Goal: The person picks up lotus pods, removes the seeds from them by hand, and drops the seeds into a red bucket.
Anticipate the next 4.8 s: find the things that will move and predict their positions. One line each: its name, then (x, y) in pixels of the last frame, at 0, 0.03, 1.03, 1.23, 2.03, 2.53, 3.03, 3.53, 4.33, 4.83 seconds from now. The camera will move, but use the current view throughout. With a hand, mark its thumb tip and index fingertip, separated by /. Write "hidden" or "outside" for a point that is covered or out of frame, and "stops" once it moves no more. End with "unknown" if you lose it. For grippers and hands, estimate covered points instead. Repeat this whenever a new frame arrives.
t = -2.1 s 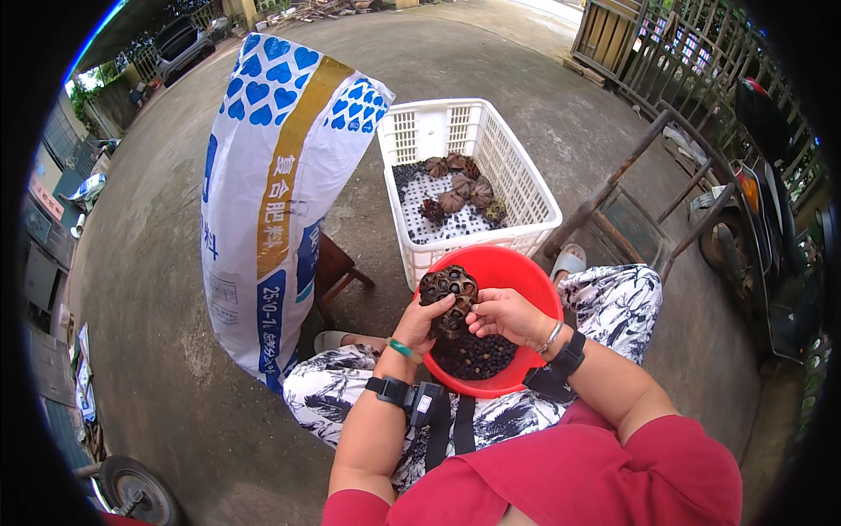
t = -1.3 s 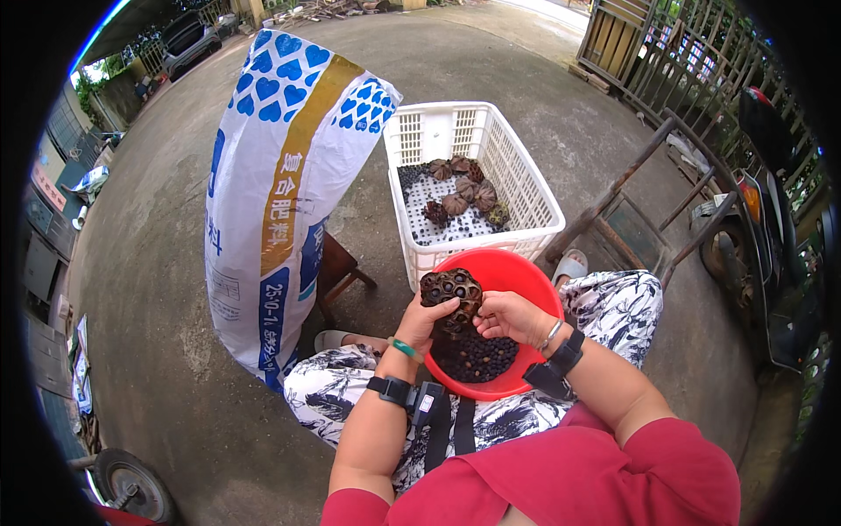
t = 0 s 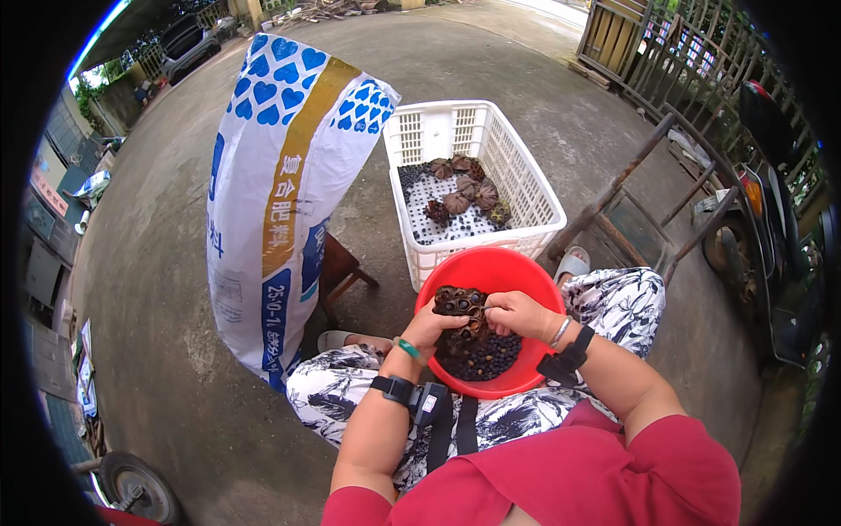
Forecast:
left hand: (470, 321)/(474, 302) (469, 320)/(472, 300) (469, 318)/(471, 299) (469, 317)/(469, 297) (470, 316)/(471, 303) (467, 327)/(468, 313) (472, 317)/(475, 304) (462, 313)/(458, 301) (451, 295)/(458, 294) (462, 306)/(462, 296)
right hand: (489, 312)/(491, 319) (492, 309)/(493, 314) (487, 297)/(488, 297) (495, 285)/(503, 274) (480, 298)/(483, 295) (462, 309)/(475, 326) (488, 302)/(489, 310) (470, 304)/(466, 301) (468, 296)/(466, 281) (475, 297)/(473, 292)

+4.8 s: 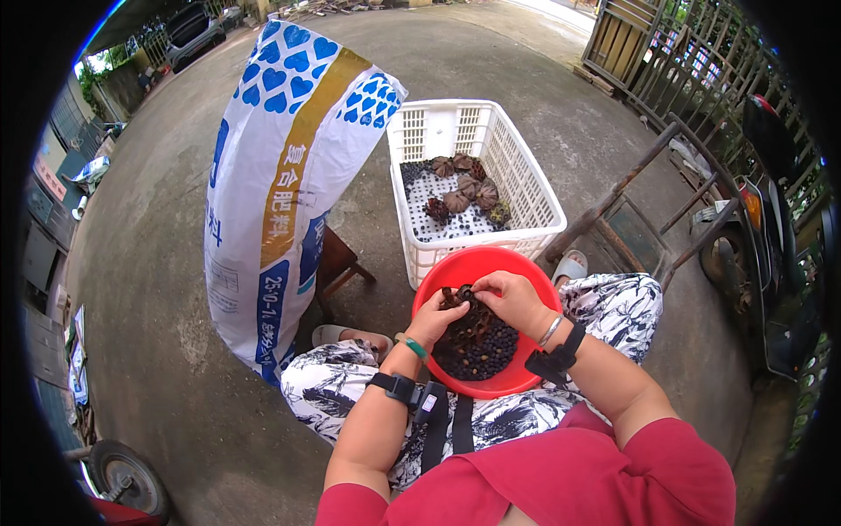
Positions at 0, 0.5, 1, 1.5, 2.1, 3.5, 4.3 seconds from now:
dried brown lotus pod: (465, 309) (465, 314) (475, 317) (483, 314) (471, 317) (463, 296) (471, 301)
left hand: (467, 303)/(466, 294) (471, 318)/(469, 308) (472, 308)/(476, 303) (479, 304)/(482, 300) (469, 317)/(470, 302) (447, 294)/(444, 286) (458, 305)/(465, 292)
right hand: (481, 295)/(478, 289) (476, 309)/(479, 304) (488, 287)/(486, 280) (499, 286)/(505, 271) (475, 297)/(472, 302) (472, 294)/(470, 289) (489, 290)/(472, 289)

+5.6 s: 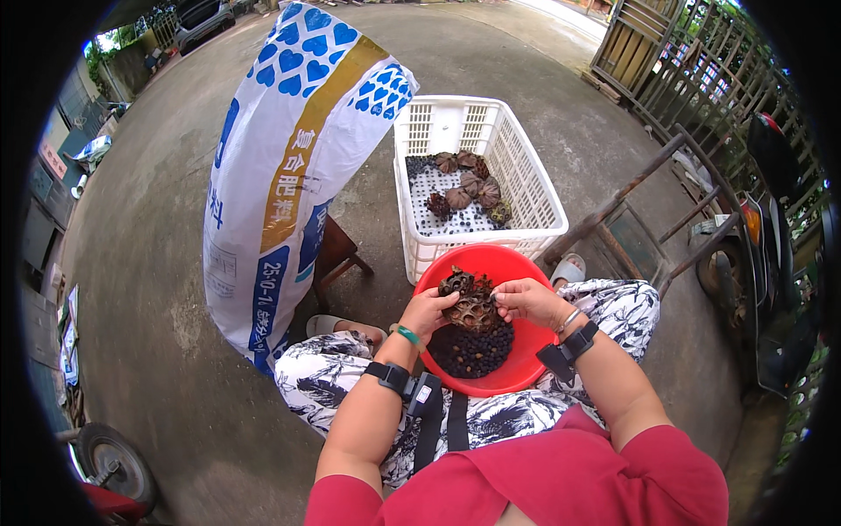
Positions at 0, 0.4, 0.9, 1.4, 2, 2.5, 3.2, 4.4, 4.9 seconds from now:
dried brown lotus pod: (469, 300) (457, 298) (465, 303) (467, 306) (476, 312) (482, 311) (460, 284) (457, 287) (470, 294)
left hand: (460, 295)/(462, 290) (453, 301)/(446, 291) (459, 309)/(452, 293) (468, 306)/(464, 294) (466, 301)/(472, 296) (462, 298)/(471, 295) (450, 295)/(452, 292) (443, 290)/(445, 289) (456, 295)/(460, 296)
right hand: (498, 298)/(493, 300) (466, 301)/(467, 295) (483, 299)/(482, 297) (477, 294)/(477, 286) (487, 291)/(489, 289) (488, 283)/(485, 288) (459, 308)/(468, 301) (473, 299)/(473, 297) (470, 309)/(476, 307)

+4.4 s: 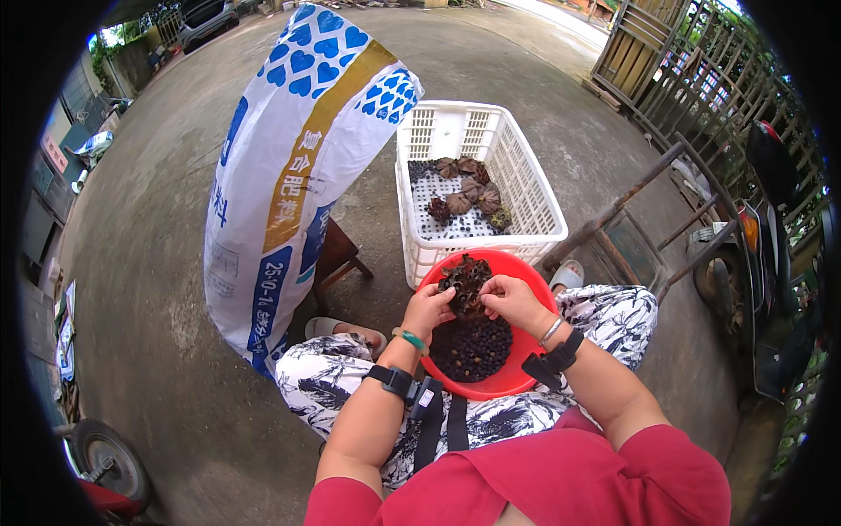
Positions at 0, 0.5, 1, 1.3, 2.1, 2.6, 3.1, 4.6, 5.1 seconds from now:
dried brown lotus pod: (467, 285) (479, 293) (473, 281) (463, 294) (400, 406) (395, 442) (407, 428) (474, 268) (502, 259)
left hand: (453, 288)/(454, 288) (465, 294)/(469, 294) (466, 292)/(464, 287) (455, 306)/(457, 297) (402, 409)/(396, 400) (401, 439)/(398, 427) (411, 418)/(409, 406) (448, 277)/(452, 266) (467, 270)/(472, 260)
right hand: (482, 297)/(482, 296) (479, 307)/(484, 306) (486, 291)/(485, 286) (450, 311)/(466, 298) (441, 402)/(441, 391) (382, 454)/(392, 447) (416, 446)/(416, 441) (527, 299)/(524, 288) (536, 269)/(526, 265)

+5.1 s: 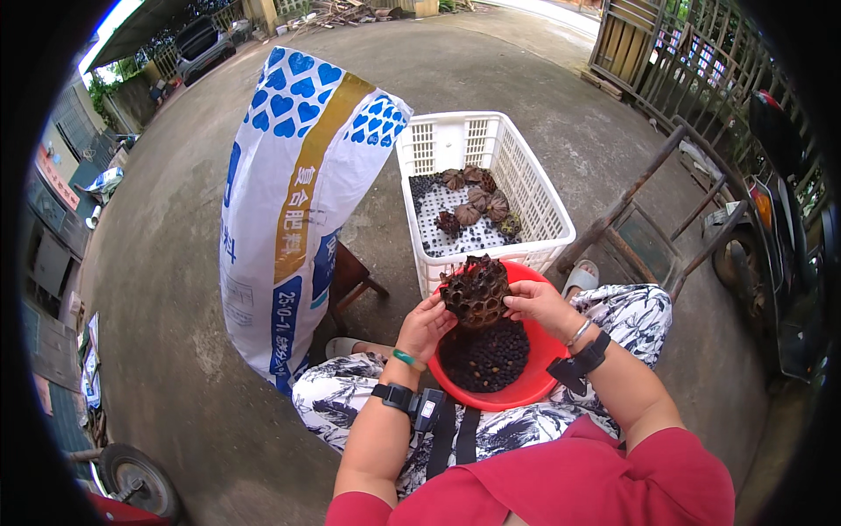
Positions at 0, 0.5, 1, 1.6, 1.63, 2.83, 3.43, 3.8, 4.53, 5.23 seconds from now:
dried brown lotus pod: (476, 291) (489, 263) (479, 290) (490, 207) (498, 184) hidden hidden hidden hidden hidden
yellow-green and brown lotus pod: (497, 208) (497, 208) (497, 208) (497, 208) (497, 208) (497, 208) (497, 210) (495, 204) (459, 326) (441, 304)
dark brown lotus pod: hidden hidden hidden hidden hidden hidden hidden hidden (458, 267) (522, 286)
left hand: (442, 304)/(448, 293) (453, 304)/(459, 311) (448, 283)/(459, 297) (453, 279)/(456, 288) (455, 282)/(457, 289) (455, 207)/(458, 208) (430, 184)/(434, 186) (434, 191)/(436, 192) (423, 267)/(447, 272) (445, 301)/(458, 279)
right hand: (509, 298)/(502, 294) (520, 271)/(514, 270) (505, 288)/(501, 290) (519, 204)/(516, 206) (522, 186)/(519, 188) (480, 143)/(485, 145) (475, 174)/(478, 167) (474, 161)/(476, 154) (473, 296)/(456, 296) (537, 305)/(529, 301)

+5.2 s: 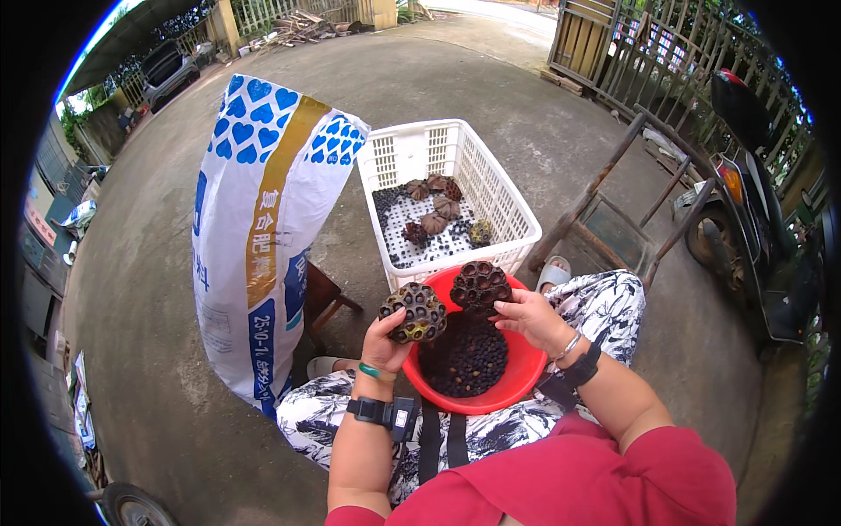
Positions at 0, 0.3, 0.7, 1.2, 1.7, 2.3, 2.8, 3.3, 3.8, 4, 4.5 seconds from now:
yellow-green and brown lotus pod: (414, 313) (428, 328) (436, 345) (435, 337) (430, 333) (437, 334) (443, 335) (441, 337) (444, 342) (443, 338) (437, 330)
dark brown lotus pod: (481, 288) (481, 284) (459, 307) (469, 126) hidden hidden hidden hidden hidden hidden hidden
left hand: (405, 311)/(417, 289) (431, 314)/(433, 295) (438, 313)/(443, 309) (400, 306)/(409, 300) (402, 268)/(412, 266) (409, 283)/(432, 288) (438, 310)/(444, 302) (443, 309)/(447, 302) (447, 316)/(450, 308) (442, 310)/(449, 305) (436, 307)/(439, 295)
right hand: (498, 305)/(490, 302) (503, 300)/(492, 296) (485, 308)/(474, 309) (490, 124)/(486, 128) (308, 26)/(307, 36) (450, 291)/(442, 294) (466, 308)/(457, 311) (464, 311)/(457, 314) (454, 318)/(463, 325) (463, 316)/(464, 323) (455, 317)/(460, 321)

